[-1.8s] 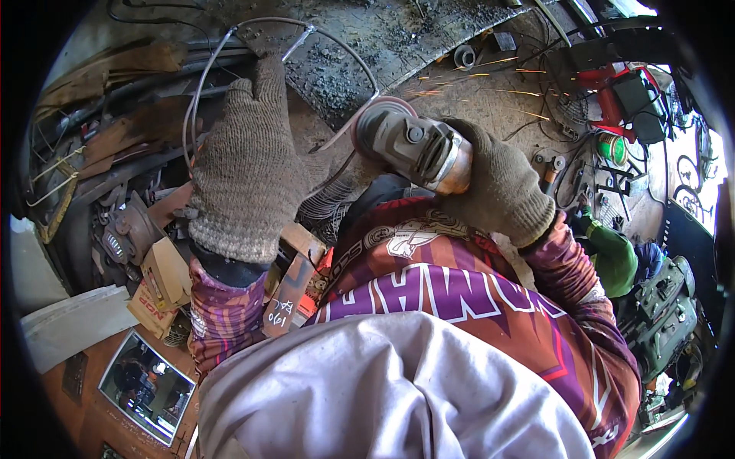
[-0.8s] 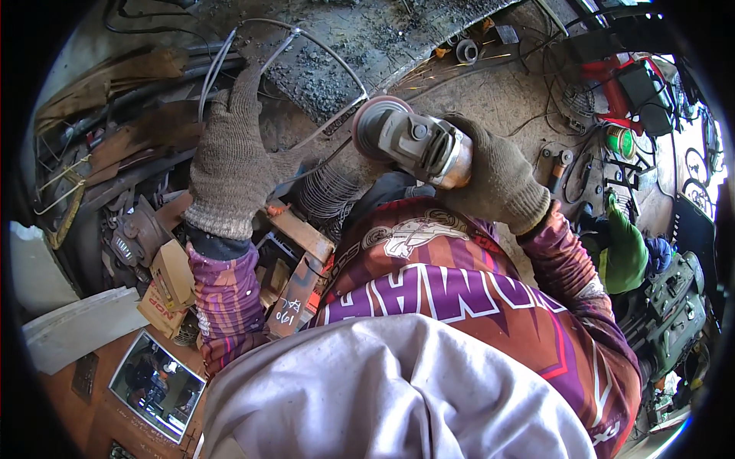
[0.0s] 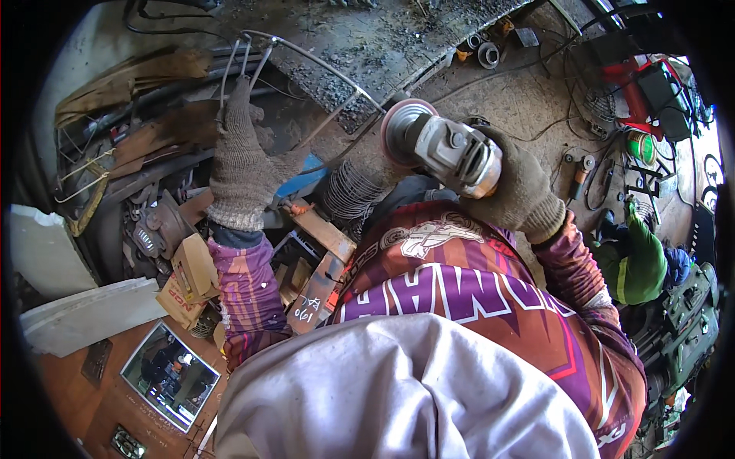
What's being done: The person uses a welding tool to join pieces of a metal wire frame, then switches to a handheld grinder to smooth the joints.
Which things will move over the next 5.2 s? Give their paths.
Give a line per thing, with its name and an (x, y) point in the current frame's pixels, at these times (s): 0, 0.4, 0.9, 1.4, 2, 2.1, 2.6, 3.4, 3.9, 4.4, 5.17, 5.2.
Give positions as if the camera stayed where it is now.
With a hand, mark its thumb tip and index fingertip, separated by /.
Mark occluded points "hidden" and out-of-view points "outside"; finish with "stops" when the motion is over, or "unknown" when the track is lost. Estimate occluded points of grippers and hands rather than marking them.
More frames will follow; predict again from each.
metal wire frame: (296, 106) (290, 106) (278, 116) (287, 126) (266, 136) (265, 133) (265, 127) (263, 118) (272, 122) (262, 131) (239, 129) (239, 129)
angle grinder with red disc: (443, 148) (425, 141) (442, 140) (433, 142) (412, 150) (418, 152) (416, 153) (424, 145) (420, 138) (418, 139) (398, 144) (399, 143)
left hand: (300, 148)/(250, 80) (298, 152)/(244, 89) (283, 151)/(222, 94) (294, 152)/(229, 112) (280, 168)/(208, 143) (282, 168)/(211, 140) (279, 163)/(204, 130) (271, 153)/(207, 112) (273, 158)/(211, 119) (264, 168)/(194, 129) (270, 177)/(178, 130) (268, 177)/(176, 130)
right hand: (462, 197)/(469, 128) (450, 190)/(457, 116) (459, 191)/(470, 122) (454, 194)/(467, 121) (444, 195)/(444, 120) (446, 199)/(447, 122) (448, 209)/(442, 124) (456, 202)/(447, 120) (451, 194)/(443, 115) (446, 193)/(443, 114) (434, 200)/(427, 114) (434, 199)/(428, 114)

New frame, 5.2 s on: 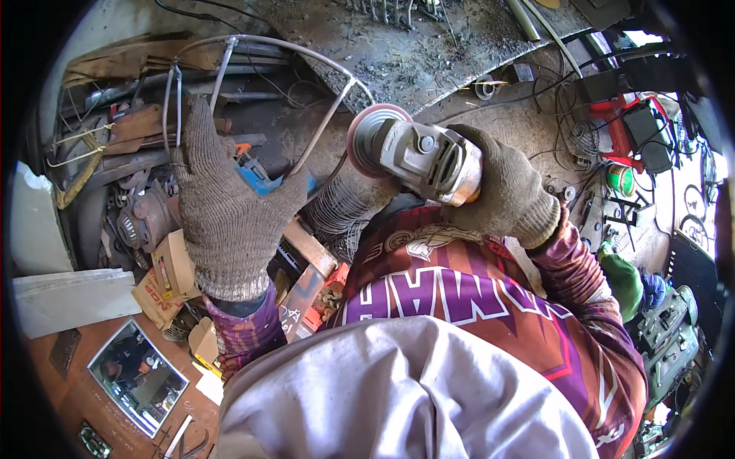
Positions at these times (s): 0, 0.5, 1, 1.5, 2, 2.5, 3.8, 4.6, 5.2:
metal wire frame: (271, 115) (270, 120) (268, 117) (258, 107) (264, 111) (251, 106) (253, 107) (282, 119) (281, 134)
angle grinder with red disc: (418, 155) (419, 159) (434, 152) (428, 154) (436, 151) (438, 157) (448, 155) (440, 148) (449, 150)
left hand: (289, 170)/(207, 100) (285, 174)/(209, 102) (264, 168)/(196, 111) (272, 157)/(194, 103) (270, 153)/(197, 105) (268, 158)/(191, 97) (272, 151)/(191, 101) (280, 163)/(214, 112) (281, 173)/(207, 123)
right hand: (446, 210)/(448, 131) (444, 210)/(448, 131) (456, 209)/(458, 130) (458, 218)/(452, 132) (461, 218)/(455, 134) (471, 230)/(459, 148) (480, 226)/(466, 144) (461, 215)/(467, 130) (467, 219)/(471, 134)

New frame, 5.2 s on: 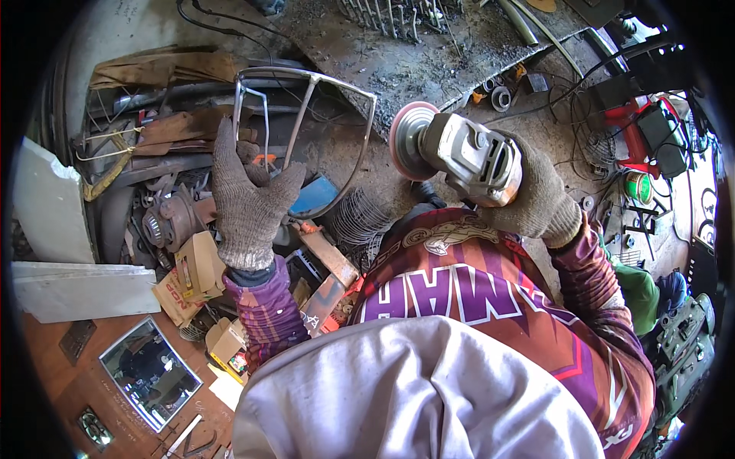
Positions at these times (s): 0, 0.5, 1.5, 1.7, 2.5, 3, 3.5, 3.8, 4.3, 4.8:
metal wire frame: (303, 138) (313, 142) (301, 146) (307, 141) (289, 135) (334, 112) (326, 95) (328, 94) (330, 90) (333, 87)
angle grinder with red disc: (459, 153) (447, 152) (414, 191) (428, 175) (466, 149) (487, 146) (490, 140) (478, 136) stops
left hand: (303, 173)/(235, 126) (317, 168)/(246, 125) (296, 163)/(266, 134) (299, 167)/(287, 132) (291, 180)/(223, 120) (367, 156)/(300, 87) (377, 155)/(321, 79) (377, 160)/(333, 80) (384, 162)/(344, 84) (380, 159)/(346, 82)
right hand: (478, 219)/(480, 137) (471, 218)/(473, 134) (452, 246)/(439, 150) (458, 242)/(453, 138) (486, 210)/(476, 131) (498, 205)/(498, 136) (502, 199)/(504, 134) (495, 193)/(493, 129) (491, 197)/(483, 126) (492, 191)/(486, 121)

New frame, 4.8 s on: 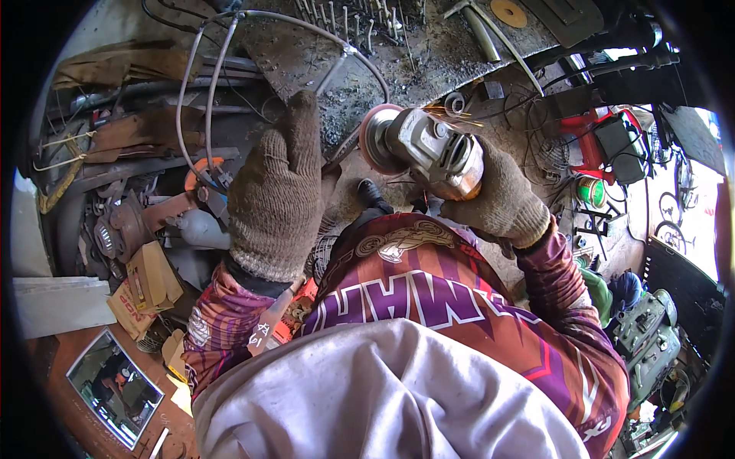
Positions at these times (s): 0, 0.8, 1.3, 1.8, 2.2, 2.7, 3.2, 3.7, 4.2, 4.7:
metal wire frame: (283, 99) (277, 122) (274, 137) (243, 109) (218, 98) (235, 85) stops
angle grinder with red disc: (427, 150) (409, 163) (418, 160) (440, 133) (316, 152) (289, 153) (298, 155) (304, 152) (301, 155) (313, 157)
left hand: (328, 174)/(297, 94) (296, 172)/(238, 102) (272, 179)/(217, 109) (277, 143)/(192, 124) (245, 133)/(196, 123) (278, 152)/(246, 130) (286, 148)/(259, 123) (288, 150)/(250, 127) (288, 152)/(259, 125) (285, 160)/(243, 137)
right hand: (443, 209)/(442, 137) (429, 218)/(427, 153) (436, 216)/(441, 146) (452, 212)/(447, 124) (363, 241)/(346, 135) (338, 234)/(326, 126) (351, 239)/(329, 116) (354, 232)/(340, 114) (356, 241)/(338, 124) (360, 239)/(350, 118)

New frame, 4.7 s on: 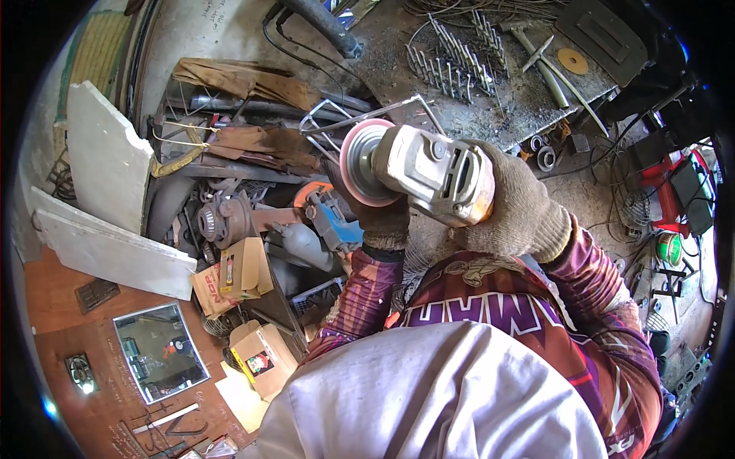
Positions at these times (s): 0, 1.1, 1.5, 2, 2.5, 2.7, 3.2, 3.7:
metal wire frame: (363, 117) (362, 138) (359, 149) (404, 163) (416, 166) (415, 153) (424, 154) (427, 158)
angle grinder with red disc: (425, 171) (445, 179) (469, 178) (513, 184) (523, 200) (527, 198) (522, 200) (512, 203)
left hand: (397, 184)/(363, 161) (331, 169)/(355, 156) (400, 185)/(327, 155) (419, 222)/(396, 156) (412, 218)/(429, 157) (410, 201)/(438, 147) (409, 190)/(437, 158) (416, 198)/(436, 165)
right hand: (454, 238)/(452, 147) (471, 241)/(470, 158) (490, 241)/(491, 167) (521, 241)/(533, 176) (525, 242)/(539, 195) (526, 242)/(543, 199) (521, 243)/(539, 195) (516, 243)/(531, 195)

